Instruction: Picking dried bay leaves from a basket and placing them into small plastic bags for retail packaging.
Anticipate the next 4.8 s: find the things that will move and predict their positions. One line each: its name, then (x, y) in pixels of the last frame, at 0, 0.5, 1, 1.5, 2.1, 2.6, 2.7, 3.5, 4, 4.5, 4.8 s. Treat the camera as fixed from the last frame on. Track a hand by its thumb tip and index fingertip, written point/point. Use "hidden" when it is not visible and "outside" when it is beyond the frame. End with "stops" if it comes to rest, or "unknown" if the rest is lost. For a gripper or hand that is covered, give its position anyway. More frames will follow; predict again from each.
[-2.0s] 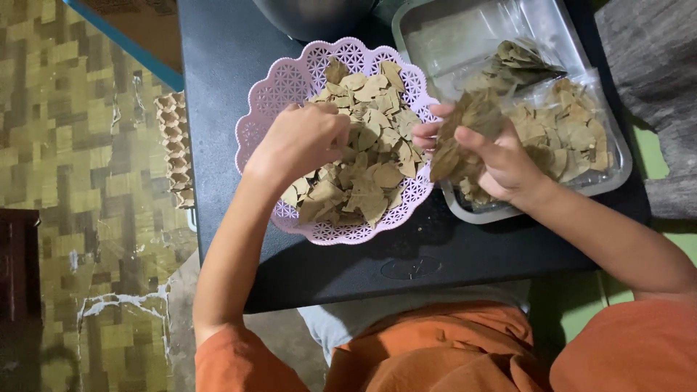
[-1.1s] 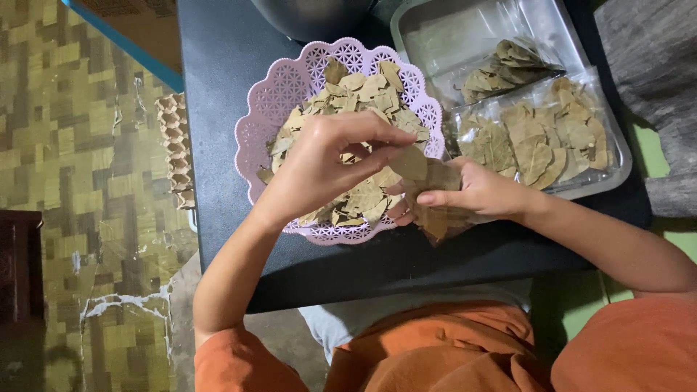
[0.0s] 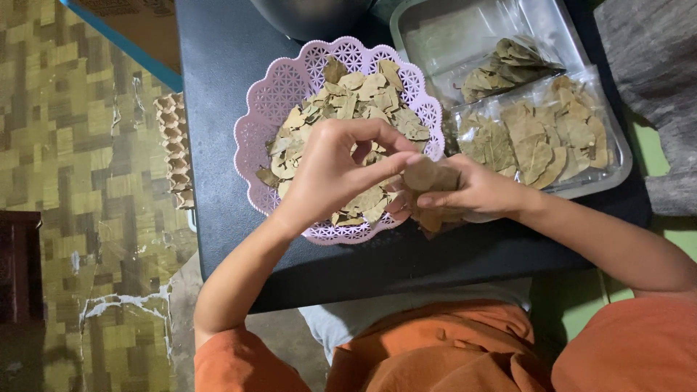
left hand: (419, 158)/(416, 157) (423, 158)/(418, 157) (425, 157)/(420, 153) (433, 169)/(420, 189) (440, 182)/(427, 200) (426, 177)/(416, 178) (432, 180)/(422, 183) (441, 194)/(436, 186) (442, 189)/(435, 192) (423, 168)/(425, 164) (422, 173)/(411, 164)
right hand: (423, 207)/(404, 192) (409, 213)/(406, 206) (410, 200)/(408, 199) (415, 199)/(422, 196) (418, 197)/(422, 188) (417, 194)/(431, 193) (421, 195)/(430, 191) (421, 194)/(431, 189) (423, 206)/(428, 193) (418, 200)/(417, 194) (424, 205)/(411, 179)

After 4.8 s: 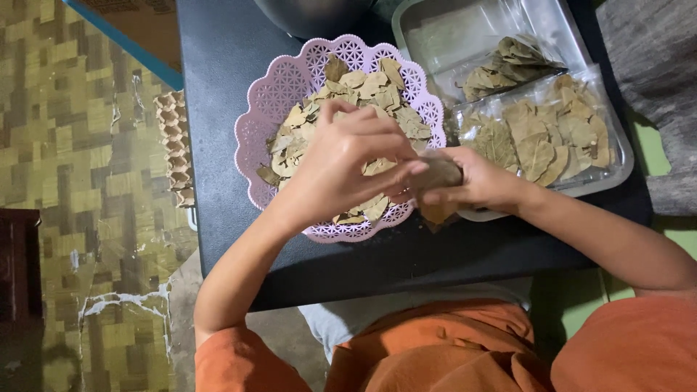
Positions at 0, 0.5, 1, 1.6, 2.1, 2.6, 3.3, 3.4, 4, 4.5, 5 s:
clear plastic bag of bay leaves: (436, 185) (420, 162) (428, 134) (425, 135) (420, 141) (419, 149) (420, 151) (420, 151) (420, 154) (418, 137) (423, 123)
dark oval bay leaf: hidden hidden hidden hidden (346, 64) (363, 80) (375, 92) (379, 95) (413, 135) hidden hidden
left hand: (424, 172)/(413, 163) (393, 127)/(389, 126) (345, 120)/(341, 115) (353, 140)/(350, 134) (323, 56)/(318, 58) (337, 73)/(332, 80) (349, 86)/(345, 92) (357, 91)/(354, 97) (397, 129)/(403, 123) (345, 78)/(351, 77) (368, 178)/(363, 155)
right hand: (425, 204)/(412, 178) (422, 188)/(411, 177) (423, 162)/(412, 151) (418, 162)/(414, 152) (423, 169)/(414, 151) (419, 177)/(407, 154) (420, 177)/(410, 157) (420, 178)/(410, 157) (419, 187)/(415, 164) (420, 173)/(409, 157) (421, 159)/(419, 142)

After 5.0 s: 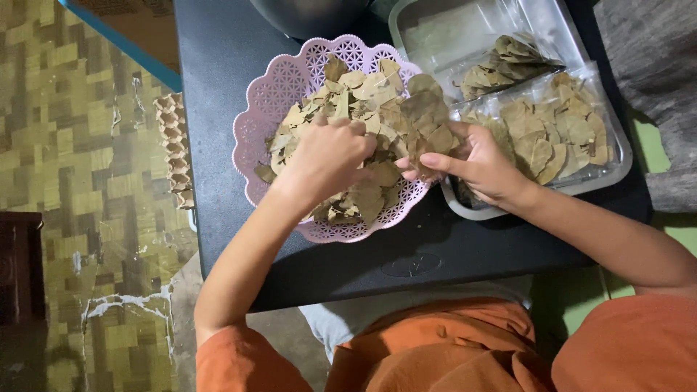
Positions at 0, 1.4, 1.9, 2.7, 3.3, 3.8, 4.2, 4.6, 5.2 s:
clear plastic bag of bay leaves: (420, 122) (422, 122) (420, 144) (416, 149) (417, 137) (429, 119) (431, 120) (422, 140) (418, 157)
olive dried bay leaf: hidden hidden hidden hidden hidden hidden hidden (374, 108) (387, 127)
left hand: (366, 178)/(361, 154) (349, 97)/(337, 95) (369, 99)/(351, 108) (383, 119)/(368, 118) (341, 86)/(355, 77) (353, 190)/(376, 177) (372, 172)/(378, 175) (362, 110)/(359, 100) (379, 118)/(375, 114)
right hand: (418, 157)/(416, 141) (422, 159)/(419, 140) (419, 177)/(410, 147) (420, 181)/(412, 153) (423, 171)/(417, 146) (418, 151)/(420, 133) (423, 149)/(424, 133) (423, 171)/(415, 154) (419, 186)/(410, 164)

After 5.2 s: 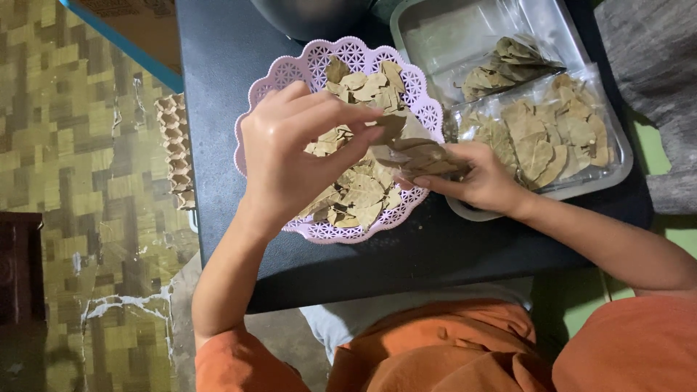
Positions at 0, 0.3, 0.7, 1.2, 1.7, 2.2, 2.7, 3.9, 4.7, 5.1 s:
left hand: (383, 118)/(379, 115) (388, 128)/(384, 123) (388, 138)/(393, 131) (403, 168)/(391, 112) (397, 157)/(392, 152) (382, 120)/(379, 110) (326, 153)/(322, 144) (400, 134)/(388, 138) (401, 152)/(391, 142) (365, 104)/(356, 112)
right hand: (421, 187)/(412, 165) (420, 188)/(412, 167) (420, 188)/(415, 171) (425, 185)/(415, 161) (456, 185)/(406, 151) (429, 167)/(422, 160) (424, 165)/(423, 147) (424, 186)/(416, 160) (426, 180)/(414, 152) (429, 171)/(421, 148)

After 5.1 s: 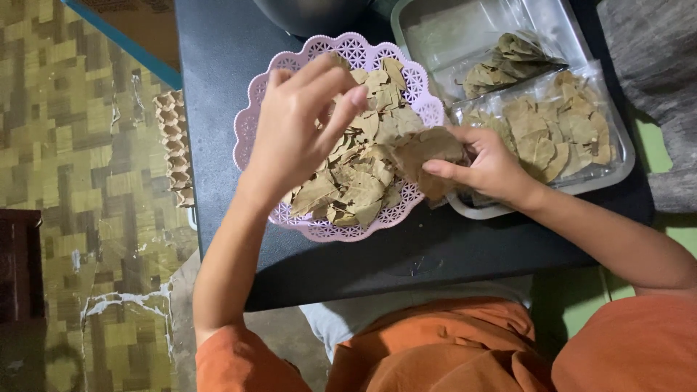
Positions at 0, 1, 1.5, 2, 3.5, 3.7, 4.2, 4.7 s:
clear plastic bag of bay leaves: (427, 159) (427, 154) (424, 158) (425, 164) (426, 176) stops
small dark bay leaf: hidden hidden (382, 110) (401, 118) (420, 142) (422, 145) hidden hidden
left hand: (365, 101)/(357, 109) (359, 113)/(355, 106) (370, 96)/(363, 91) (388, 108)/(386, 105) (417, 138)/(405, 133) (417, 142)/(408, 137) (418, 126)/(417, 125) (414, 156)/(413, 151)
right hand: (430, 169)/(422, 146) (427, 162)/(421, 146) (427, 171)/(421, 149) (425, 181)/(415, 145) (424, 186)/(414, 160) (424, 187)/(414, 154) (420, 188)/(413, 159) (427, 188)/(418, 158)

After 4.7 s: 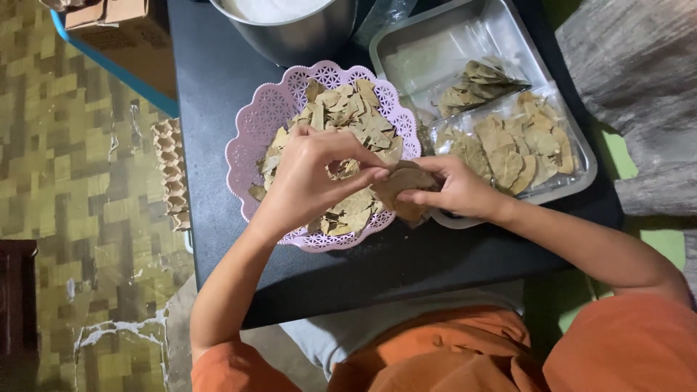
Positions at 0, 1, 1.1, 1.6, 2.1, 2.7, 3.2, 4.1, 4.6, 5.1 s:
clear plastic bag of bay leaves: (404, 191) (409, 219) (416, 217) (408, 222) (423, 211) (397, 149) (336, 222) (485, 15) (427, 79) (437, 106)
left hand: (385, 172)/(384, 168) (383, 227)/(382, 222) (384, 227)/(381, 222) (353, 218)/(360, 220) (368, 198)/(377, 195) (358, 154)/(353, 150) (290, 237)/(291, 228) (452, 9)/outside (417, 37)/(417, 40) (431, 50)/(440, 68)
right hand: (406, 201)/(396, 174) (409, 236)/(396, 211) (412, 238)/(397, 211) (600, 354)/(572, 317) (677, 372)/(652, 343) (647, 196)/(653, 172) (645, 205)/(648, 181) (641, 188)/(657, 160) (639, 185)/(649, 156) (639, 181)/(649, 153)

